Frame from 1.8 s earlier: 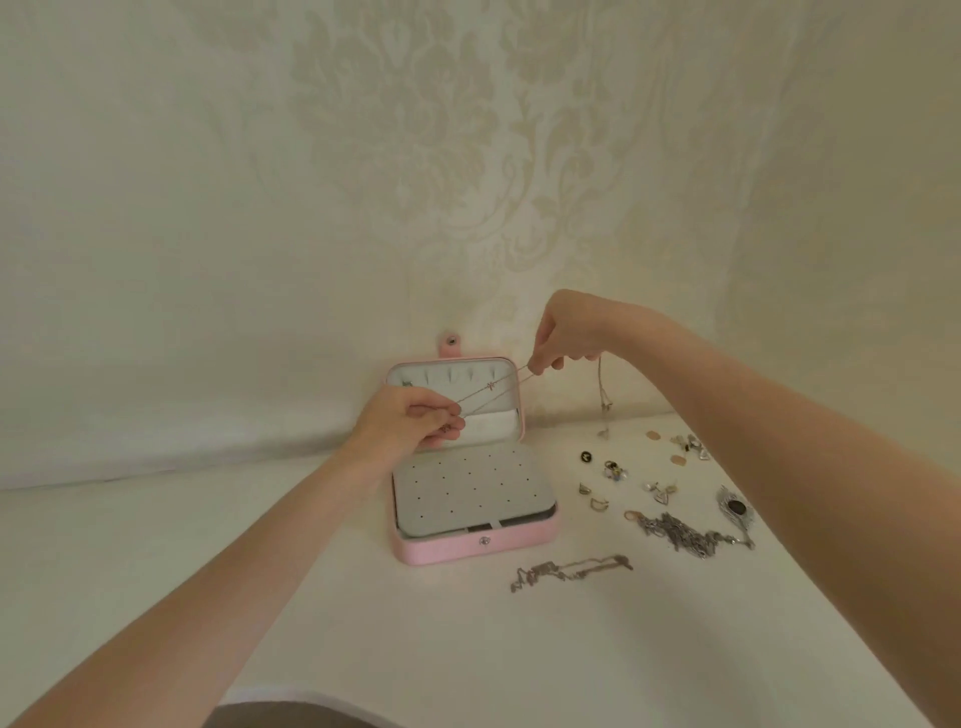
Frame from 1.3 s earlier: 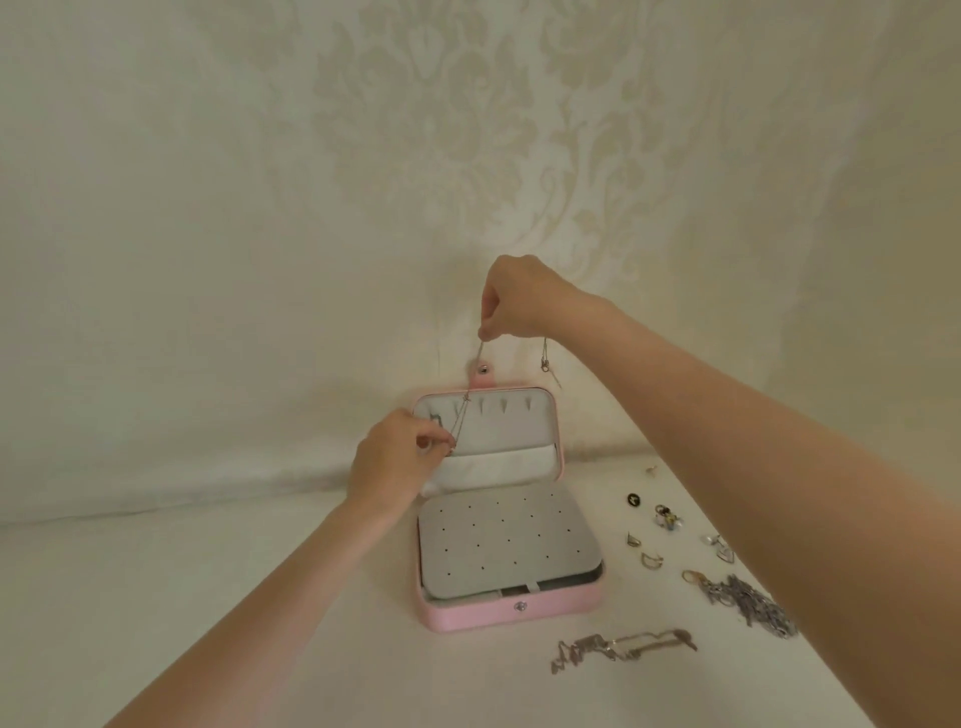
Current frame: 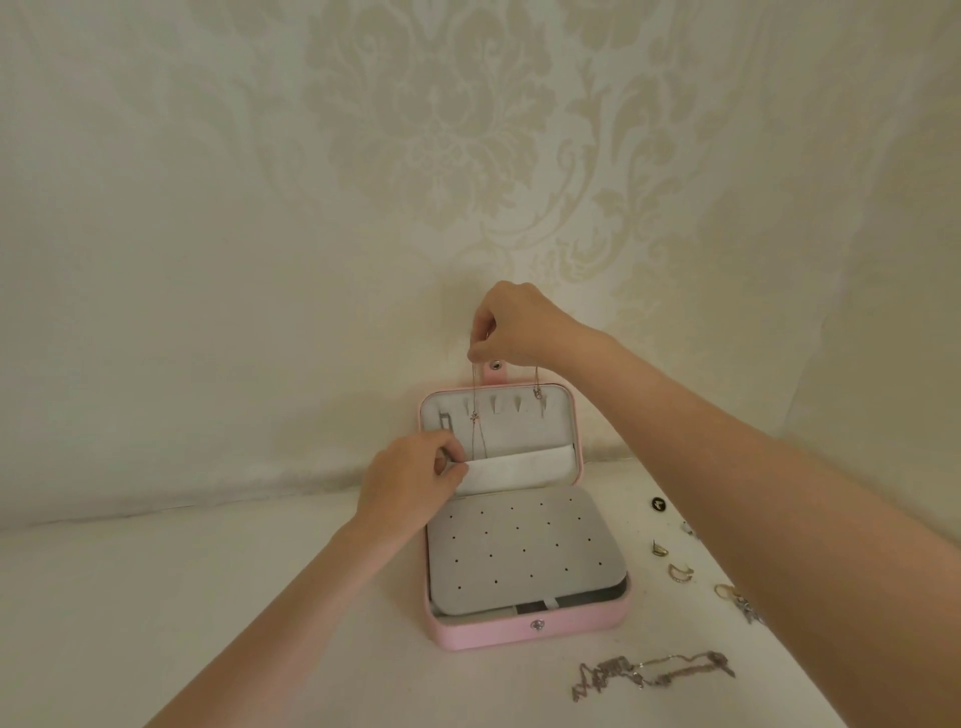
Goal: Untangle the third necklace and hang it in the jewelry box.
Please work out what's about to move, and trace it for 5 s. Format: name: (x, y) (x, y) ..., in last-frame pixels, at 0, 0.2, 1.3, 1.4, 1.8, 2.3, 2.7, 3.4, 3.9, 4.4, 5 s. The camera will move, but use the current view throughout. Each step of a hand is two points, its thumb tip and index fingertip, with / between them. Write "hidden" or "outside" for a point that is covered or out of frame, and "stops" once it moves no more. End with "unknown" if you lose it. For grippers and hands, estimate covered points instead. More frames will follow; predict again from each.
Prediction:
rose-gold necklace with small round charm: (476, 405) (473, 407) (468, 420) (468, 422) (472, 426) (471, 429) (471, 428) (482, 418) (474, 433) (473, 438) (477, 442)
left hand: (463, 458)/(463, 462) (464, 459)/(465, 460) (459, 393)/(454, 398) (461, 399)/(456, 403) (482, 431)/(481, 410) (456, 407)/(457, 413) (457, 400)/(445, 413) (458, 422)/(455, 425) (467, 459)/(464, 455) (465, 456)/(462, 454) (604, 579)/(608, 574)
right hand: (479, 353)/(476, 354) (471, 364)/(470, 362) (487, 393)/(496, 397) (489, 394)/(498, 397) (484, 416)/(494, 418) (476, 392)/(486, 399) (487, 390)/(502, 399) (537, 389)/(546, 390) (487, 427)/(491, 431) (504, 451)/(477, 464) (643, 592)/(643, 604)

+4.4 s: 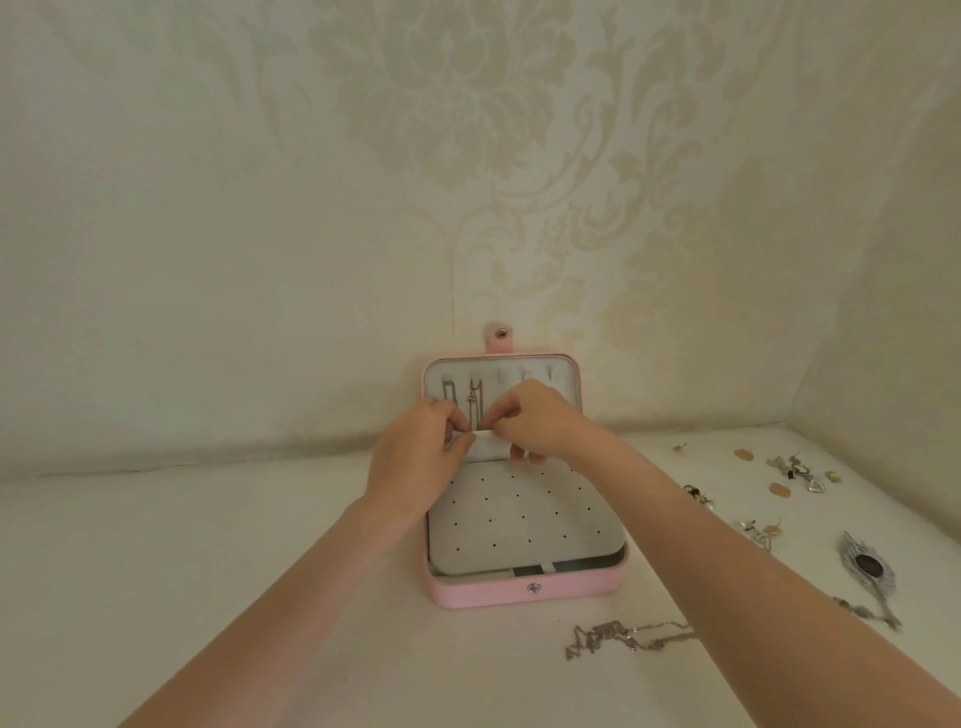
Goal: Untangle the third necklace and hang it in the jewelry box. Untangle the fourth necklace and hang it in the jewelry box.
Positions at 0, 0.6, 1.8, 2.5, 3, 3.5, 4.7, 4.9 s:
thin chain necklace: (626, 636) (626, 636) (663, 640) (659, 477) (672, 386) (607, 308) (475, 457) (516, 419)
left hand: (467, 424)/(464, 422) (602, 546)/(606, 542) (617, 604)/(614, 602) (689, 318)/(702, 327) (665, 158)/(683, 158) (465, 143)/(474, 133) (476, 320)/(497, 319) (500, 292)/(524, 289)
right hand: (507, 421)/(479, 432) (641, 560)/(640, 572) (711, 569)/(712, 568) (667, 552)/(625, 516) (634, 467)/(616, 475) (686, 448)/(670, 452) (517, 414)/(511, 397) (483, 333)/(476, 340)

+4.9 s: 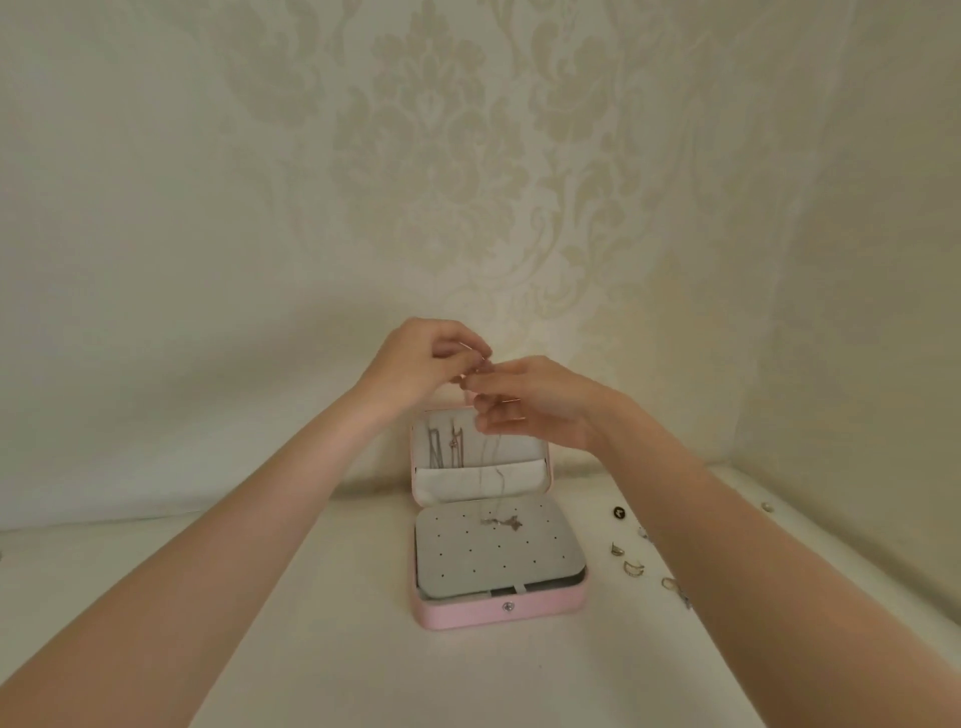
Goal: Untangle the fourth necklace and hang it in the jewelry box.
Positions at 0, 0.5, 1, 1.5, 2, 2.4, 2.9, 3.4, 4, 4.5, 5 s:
thin chain necklace: (490, 458) (484, 382) (474, 377) (464, 402) (454, 412) (454, 418) (458, 410) (458, 408) (466, 428) (465, 435) (456, 420)
left hand: (474, 356)/(493, 354) (417, 408)/(422, 400) (457, 439)/(458, 439) (460, 449)/(447, 446) (456, 466)/(452, 467) (444, 418)/(446, 419) (452, 408)/(453, 412) (437, 400)/(439, 421) (450, 416)/(438, 421) (462, 440)/(462, 442) (435, 413)/(433, 419)
right hand: (462, 388)/(456, 394) (535, 365)/(532, 377) (478, 339)/(485, 341) (468, 360)/(472, 360) (455, 377)/(459, 382) (456, 384)/(460, 393) (457, 378)/(458, 387) (473, 388)/(487, 406) (483, 410)/(496, 422) (467, 429)/(471, 437) (470, 409)/(482, 436)

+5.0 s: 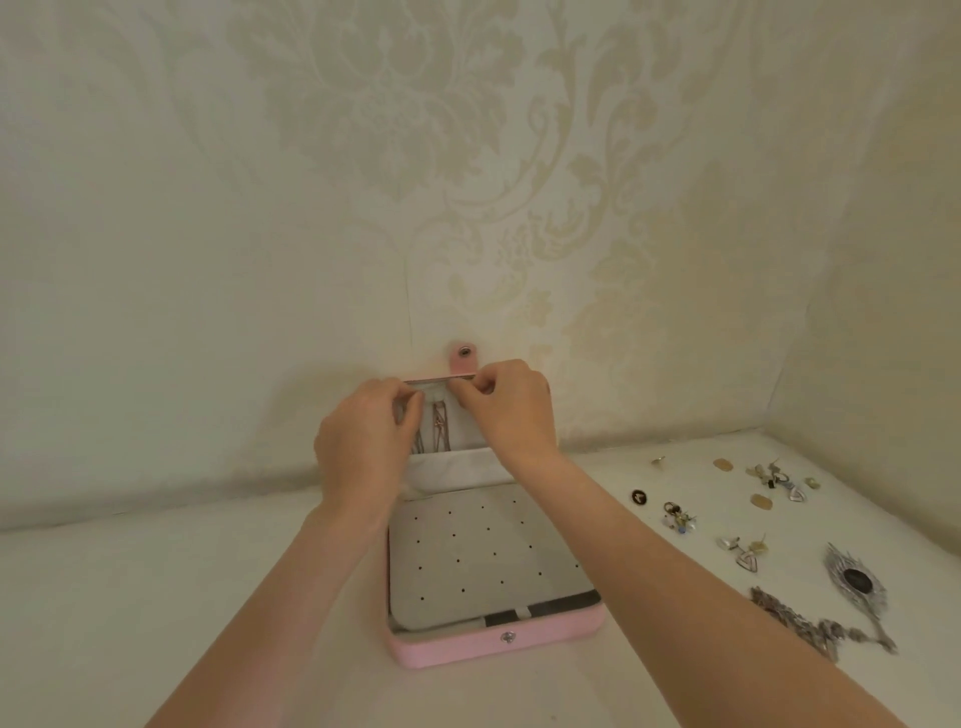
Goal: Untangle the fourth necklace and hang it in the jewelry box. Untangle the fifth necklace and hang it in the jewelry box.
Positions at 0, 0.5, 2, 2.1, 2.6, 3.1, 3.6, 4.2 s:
thin chain necklace: (437, 393) (451, 411) (445, 435) stops
silver necklace with feather pendant: (826, 623) (826, 623) (826, 623) (826, 623) (826, 623) (858, 682) (883, 715) (936, 727)
left hand: (410, 385)/(408, 392) (453, 438)/(443, 432) (439, 453)/(440, 463) (440, 453)/(440, 464) (573, 482)/(590, 468) (773, 608)/(777, 588) (728, 542)/(745, 559) (790, 596)/(818, 609)
right hand: (454, 378)/(470, 412) (477, 419)/(485, 432) (457, 449)/(458, 452) (466, 443)/(462, 448) (602, 455)/(579, 452) (794, 625)/(792, 612) (837, 589)/(833, 585) (865, 562)/(893, 566)

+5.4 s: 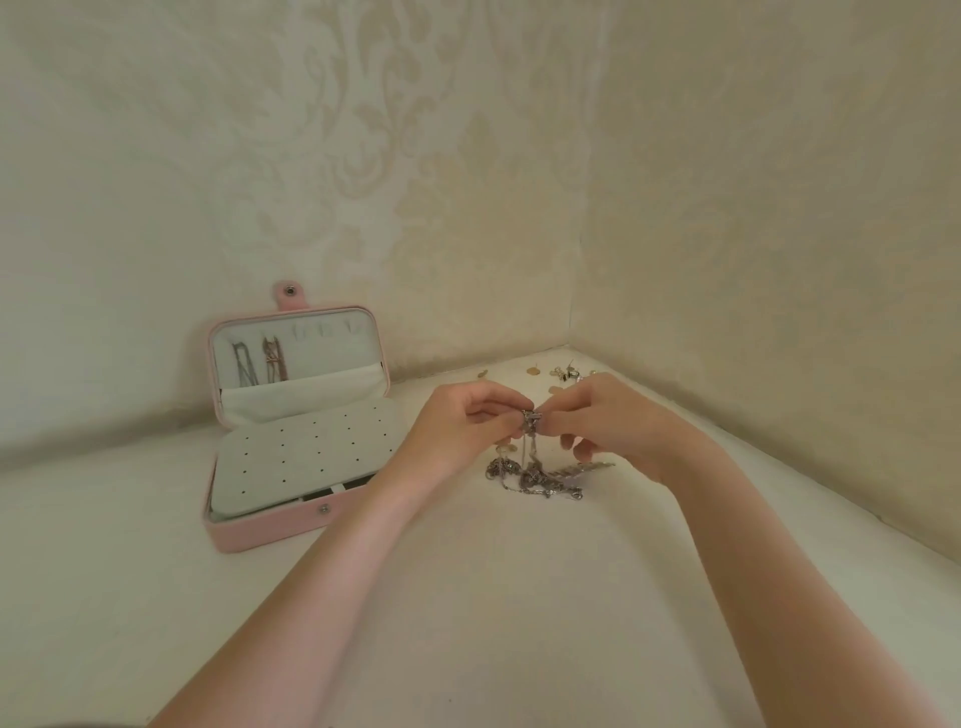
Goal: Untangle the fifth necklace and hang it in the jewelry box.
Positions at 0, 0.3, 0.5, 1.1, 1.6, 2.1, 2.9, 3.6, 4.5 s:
silver necklace with feather pendant: (538, 465) (538, 471) (529, 476) (532, 484) (514, 481) (517, 489) (526, 496) (535, 495) (542, 496)
left hand: (519, 419)/(532, 409) (518, 422)/(524, 414) (520, 425)/(527, 424) (525, 421)/(531, 425) (504, 387)/(511, 405) (512, 397)/(507, 382) (517, 410)/(517, 411) (530, 436)/(526, 425) (539, 421)/(540, 407)
right hand: (537, 428)/(531, 441) (519, 417)/(527, 434) (518, 429)/(523, 436) (525, 423)/(524, 436) (513, 400)/(502, 409) (515, 407)/(516, 392) (524, 422)/(519, 421) (534, 409)/(528, 397) (536, 413)/(531, 417)

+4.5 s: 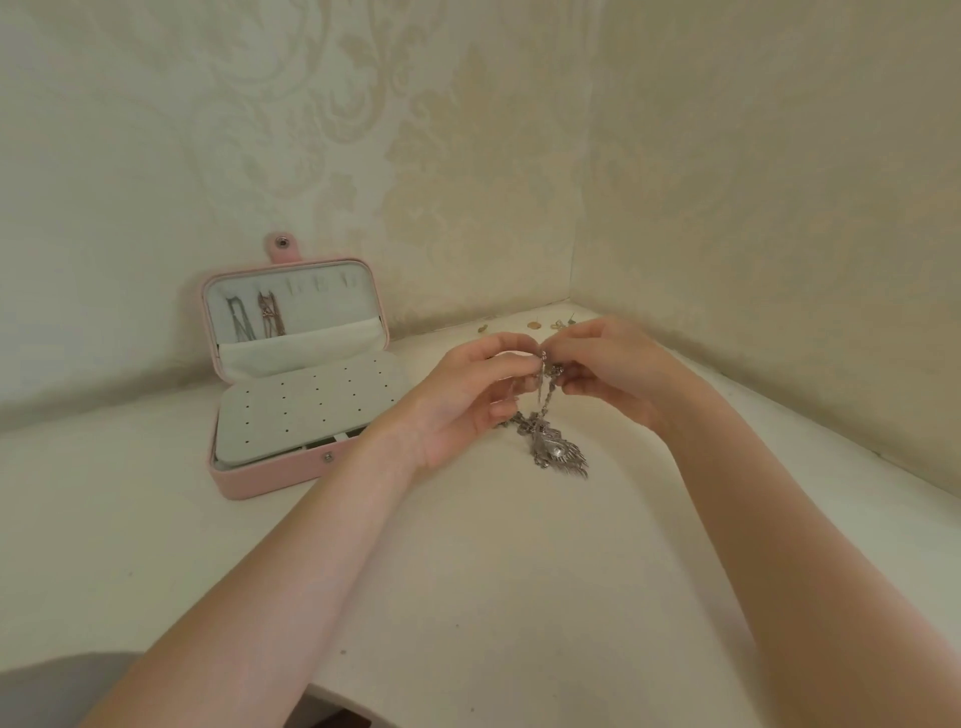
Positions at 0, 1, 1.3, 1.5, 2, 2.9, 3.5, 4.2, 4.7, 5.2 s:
left hand: (541, 367)/(542, 351) (505, 348)/(505, 351) (512, 344)/(511, 355) (534, 373)/(532, 370) (531, 380)/(535, 379) (516, 352)/(511, 363) (523, 360)/(510, 367) (520, 336)/(531, 344) (486, 304)/(486, 319) (545, 365)/(546, 364)
right hand: (538, 361)/(533, 365) (527, 371)/(519, 347) (533, 354)/(528, 332) (547, 339)/(544, 320) (548, 351)/(531, 354) (531, 368)/(552, 373) (527, 369)/(567, 375) (527, 346)/(571, 367) (578, 314)/(585, 339) (556, 312)/(568, 337)

